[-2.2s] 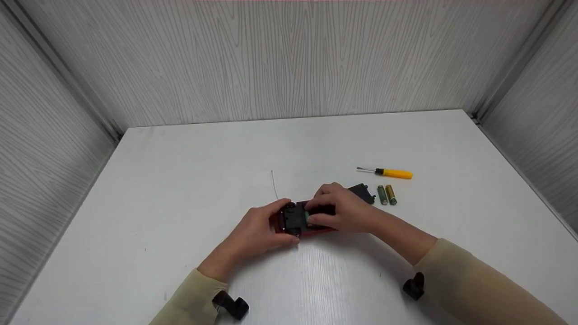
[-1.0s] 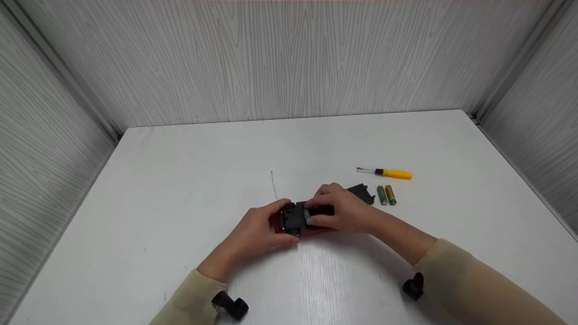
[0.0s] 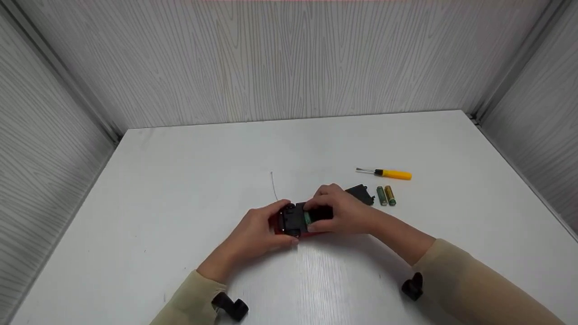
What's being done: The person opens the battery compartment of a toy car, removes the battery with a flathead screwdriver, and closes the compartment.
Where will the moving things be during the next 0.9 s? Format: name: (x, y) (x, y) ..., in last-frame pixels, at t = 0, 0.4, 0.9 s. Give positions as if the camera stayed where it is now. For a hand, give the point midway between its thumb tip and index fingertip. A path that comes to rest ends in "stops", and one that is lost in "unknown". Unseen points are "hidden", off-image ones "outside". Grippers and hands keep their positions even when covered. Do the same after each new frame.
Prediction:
green AA battery: (308, 218) (308, 216) (318, 208)

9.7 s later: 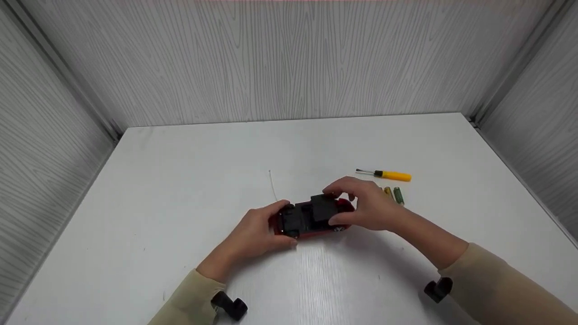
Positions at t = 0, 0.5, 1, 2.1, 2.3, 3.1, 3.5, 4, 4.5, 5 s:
black battery cover: (324, 208) (317, 213) (315, 215) stops
right hand: (322, 204) (315, 208) (312, 211) (312, 212) (311, 213) (312, 213) (317, 208) stops

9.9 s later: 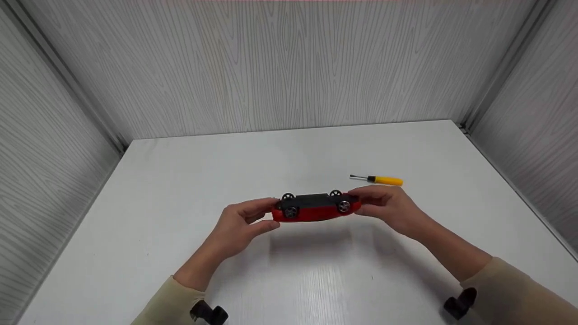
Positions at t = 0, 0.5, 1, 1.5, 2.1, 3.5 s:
red toy car: hidden (314, 203) (312, 198) (314, 191) (311, 188) (306, 197)

